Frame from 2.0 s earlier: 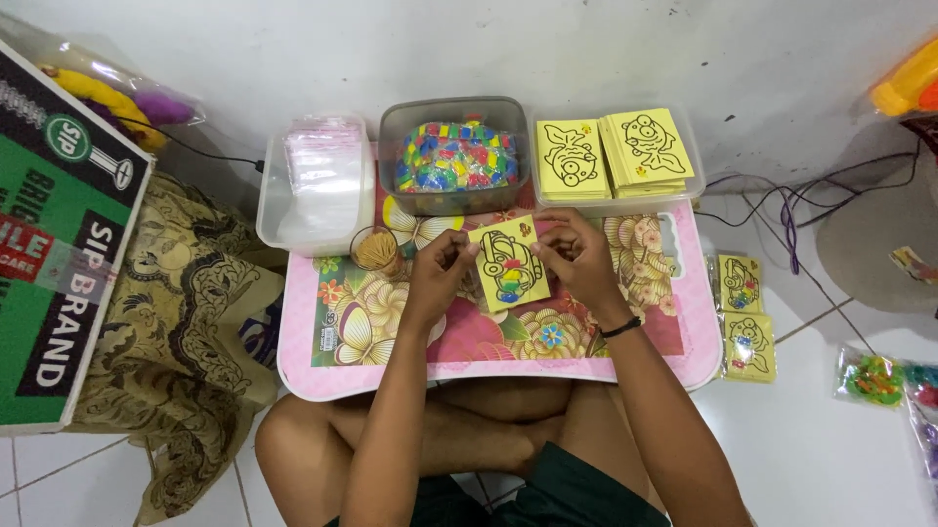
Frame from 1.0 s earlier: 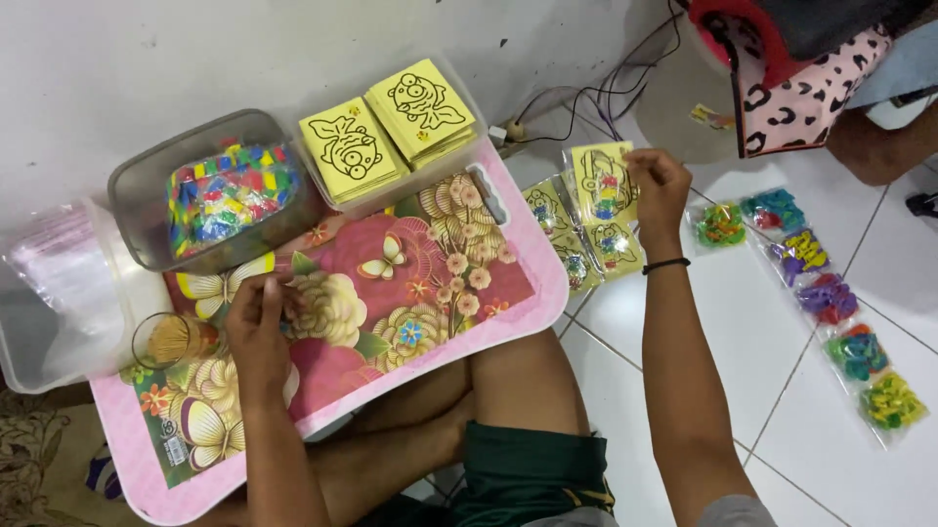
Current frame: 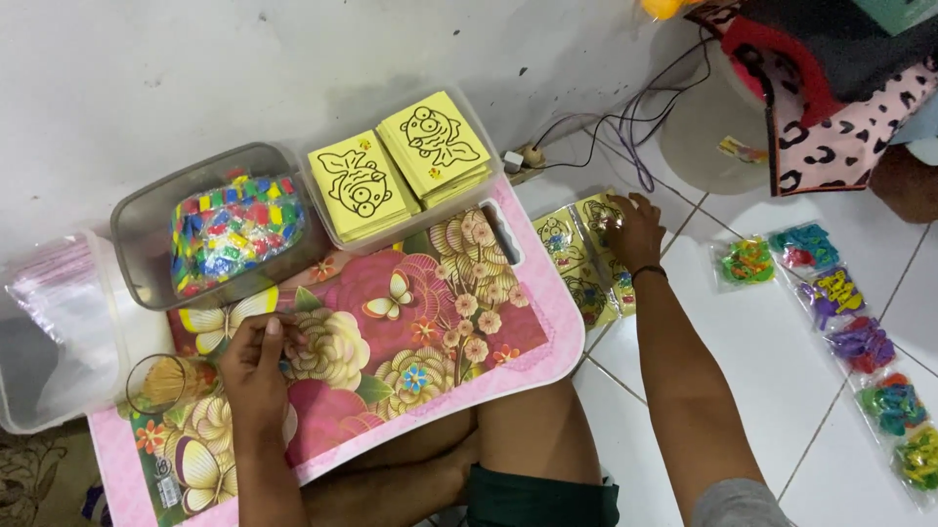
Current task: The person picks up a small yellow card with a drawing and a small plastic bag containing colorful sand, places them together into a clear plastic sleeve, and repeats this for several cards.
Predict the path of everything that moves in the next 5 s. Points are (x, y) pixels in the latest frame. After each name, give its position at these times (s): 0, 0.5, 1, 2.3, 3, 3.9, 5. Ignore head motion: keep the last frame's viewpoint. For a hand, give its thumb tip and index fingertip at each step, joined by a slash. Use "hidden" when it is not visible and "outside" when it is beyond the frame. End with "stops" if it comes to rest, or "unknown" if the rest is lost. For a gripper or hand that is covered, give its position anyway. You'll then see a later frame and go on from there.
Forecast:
packaged yellow car card with colored sand: (601, 222) (595, 224) hidden (574, 233) stops
clear plastic sleeve: hidden hidden hidden hidden outside (195, 293) (287, 340)
left hand: (275, 324)/(290, 319) (273, 320)/(290, 320) (275, 315)/(294, 319) (309, 319)/(310, 303) (288, 316)/(305, 316) (270, 324)/(284, 303) (289, 327)/(302, 346)
right hand: (610, 223)/(612, 199) (603, 229)/(603, 216) (547, 172)/(536, 170) (72, 323)/(83, 326) (25, 284)/(11, 285) (228, 252)/(223, 246) (321, 292)/(311, 269)

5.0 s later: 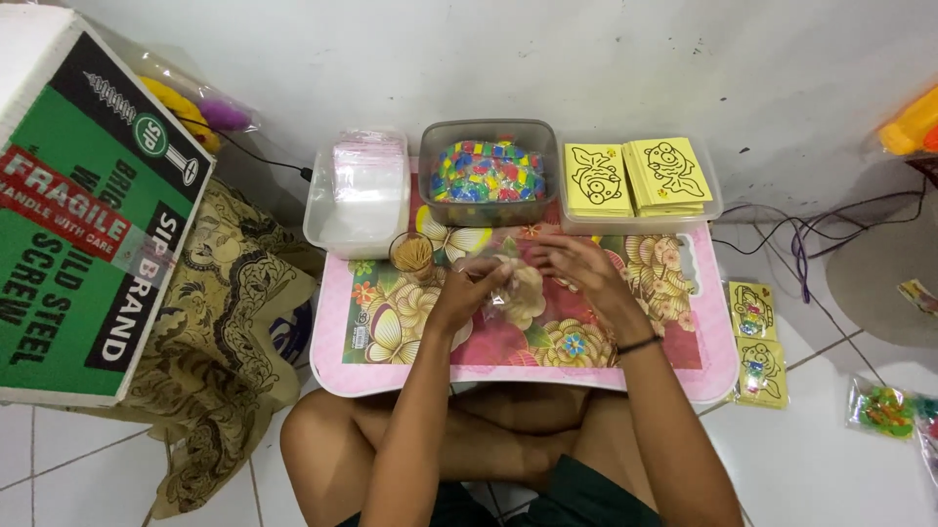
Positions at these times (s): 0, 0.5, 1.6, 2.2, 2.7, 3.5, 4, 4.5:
clear plastic sleeve: (501, 278) (521, 267) (531, 256) (524, 260) (522, 260) (521, 293) (517, 308) (519, 286)
yellow card with fish drawing: (596, 179) (596, 179) (596, 179) (593, 185) (624, 186) (561, 238) (556, 262) (600, 285)
left hand: (512, 269)/(510, 288) (515, 270)/(521, 275) (513, 274)/(507, 276) (517, 276)/(510, 279) (516, 273)/(511, 275) (515, 274)/(518, 285) (521, 280)/(516, 292) (454, 248)/(522, 257)
right hand: (552, 254)/(536, 236) (545, 257)/(548, 257) (590, 216)/(588, 226) (602, 221)/(591, 195) (683, 171)/(665, 178) (595, 207)/(584, 213) (574, 258)/(573, 230) (604, 292)/(600, 279)

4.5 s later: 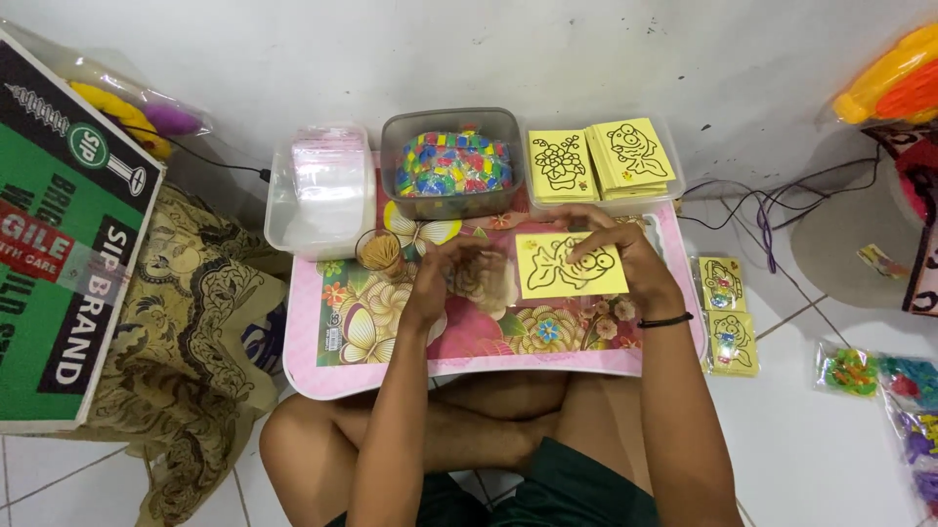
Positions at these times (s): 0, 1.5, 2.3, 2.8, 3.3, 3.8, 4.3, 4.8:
clear plastic sleeve: (491, 271) (509, 241) (510, 242) (507, 243) (505, 234) (512, 243) (510, 245) (503, 246)
yellow card with fish drawing: (570, 263) (499, 238) (499, 240) (491, 241) (491, 236) (498, 250) stops
left hand: (422, 237)/(493, 242) (477, 252)/(463, 219) (488, 265)/(474, 226) (476, 244)/(480, 235) (475, 245)/(467, 228) (481, 251)/(479, 246) stops
right hand: (575, 271)/(570, 259) (547, 239)/(552, 230) (536, 248)/(545, 238) (537, 247)/(535, 239) (537, 254)/(557, 216) (567, 236)/(559, 236) (610, 193)/(598, 213) (463, 162)/(457, 160)

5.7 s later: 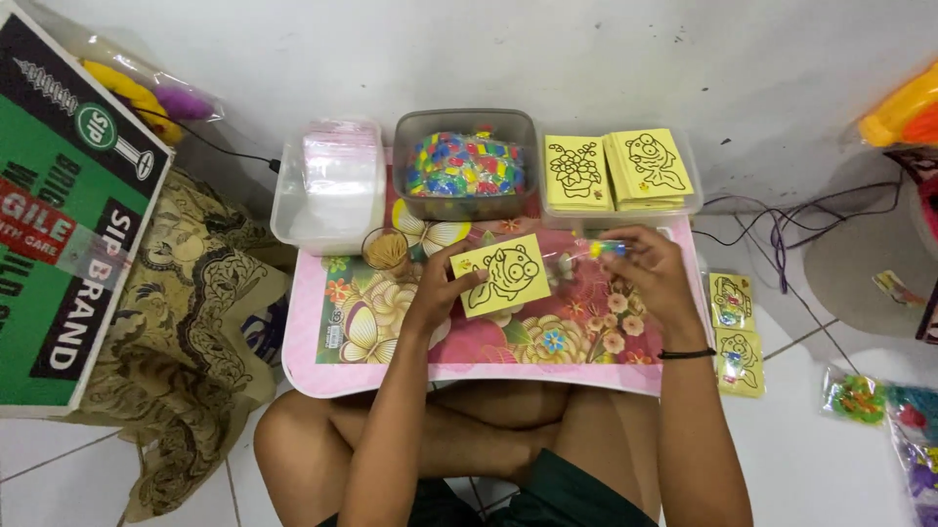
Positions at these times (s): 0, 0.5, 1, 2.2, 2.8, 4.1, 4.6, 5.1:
clear plastic sleeve: (514, 271) (516, 278) (514, 288) (514, 291) (509, 267) (525, 252) (502, 259) (503, 264)
yellow card with fish drawing: (500, 274) (504, 281) (501, 288) (501, 290) (495, 270) (520, 253) (488, 263) (489, 267)
small bag of colorful sand: (604, 249) (532, 261) (513, 275) (508, 278) (481, 257) hidden (475, 252) (476, 253)
left hand: (490, 275)/(485, 265) (488, 273)/(491, 274) (482, 268)/(493, 277) (481, 274)/(491, 279) (470, 260)/(483, 257) (470, 265)/(471, 270) (466, 253)/(475, 247) (465, 253)/(470, 264)
right hand: (602, 256)/(605, 233) (539, 265)/(557, 254) (539, 286)/(530, 269) (512, 279)/(530, 278) (587, 222)/(583, 242) (404, 268)/(407, 262) (641, 206)/(639, 202) (561, 244)/(555, 238)

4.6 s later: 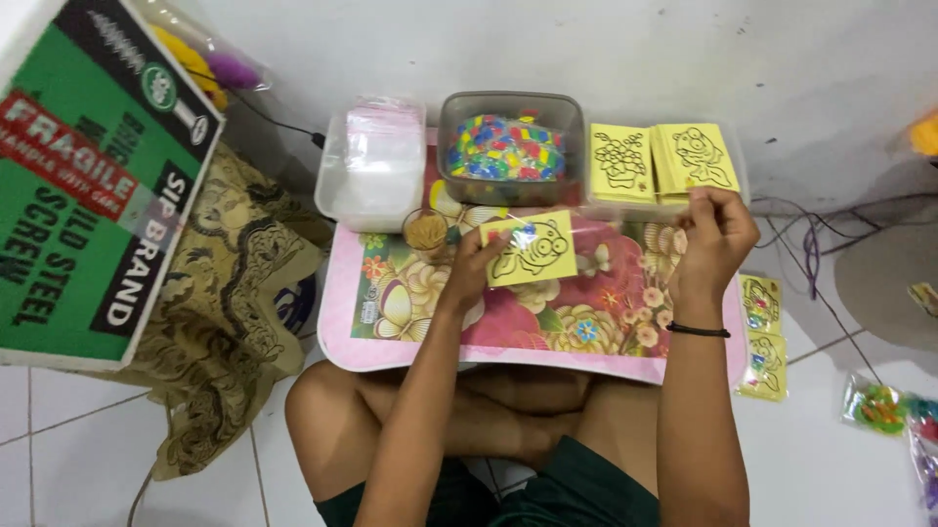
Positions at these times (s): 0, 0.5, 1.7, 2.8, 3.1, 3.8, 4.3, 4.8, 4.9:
left hand: (506, 238)/(514, 233) (505, 238)/(508, 250) (530, 253)/(516, 230) (530, 256)/(514, 232) (531, 258)/(518, 233) (529, 247)/(512, 228) (530, 243)/(510, 226) (530, 254)/(514, 235) (529, 256)/(516, 234)
right hand: (693, 197)/(692, 193) (603, 233)/(597, 227) (610, 241)/(585, 230) (556, 269)/(559, 257) (557, 270)/(554, 261) (572, 256)/(572, 262) (573, 250)/(570, 259) (584, 246)/(569, 241) (584, 247)/(568, 243)

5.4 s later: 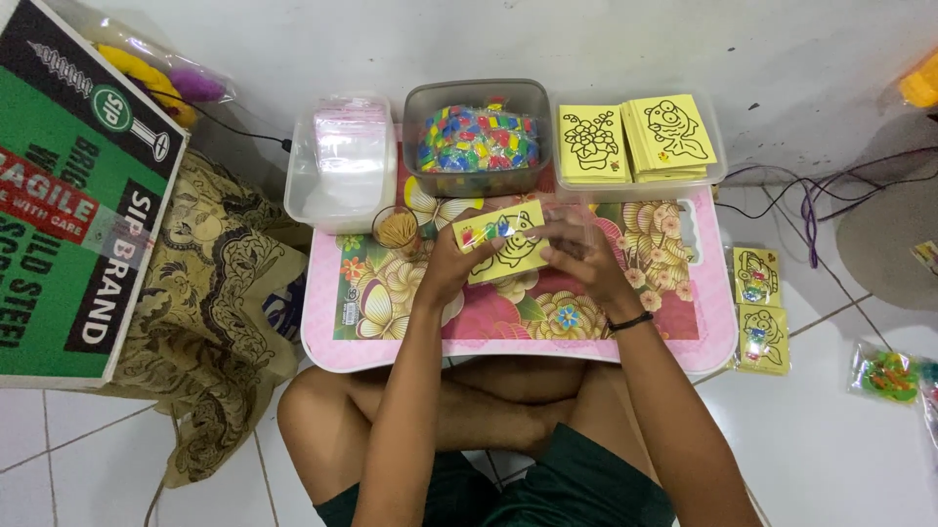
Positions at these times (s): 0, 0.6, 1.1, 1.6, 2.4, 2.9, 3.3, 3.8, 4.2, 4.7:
clear plastic sleeve: (513, 239) (542, 219) (530, 249) (529, 261) (524, 250) (527, 246) (525, 247) (537, 235) (614, 250) (811, 313)
yellow card with fish drawing: (501, 242) (537, 226) (530, 260) (529, 266) (524, 253) (527, 247) (525, 248) (537, 235) (614, 250) (811, 313)
small bag of colorful sand: (490, 233) (528, 246) (539, 277) (537, 283) (536, 268) (539, 263) (538, 262) (549, 249) (629, 265) (817, 331)
left hand: (503, 244)/(494, 221) (505, 240)/(505, 227) (497, 234)/(493, 207) (496, 232)/(500, 228) (493, 233)/(485, 204) (492, 234)/(485, 205) (490, 233)/(481, 205) (482, 227)/(484, 206) (481, 233)/(487, 216) (485, 233)/(491, 219)
right hand: (539, 250)/(528, 229) (585, 216)/(635, 179) (555, 229)/(552, 205) (559, 226)/(558, 223) (555, 229)/(565, 196) (558, 220)/(571, 193) (555, 227)/(566, 195) (567, 212)/(576, 198) (648, 229)/(643, 221) (837, 324)/(858, 299)

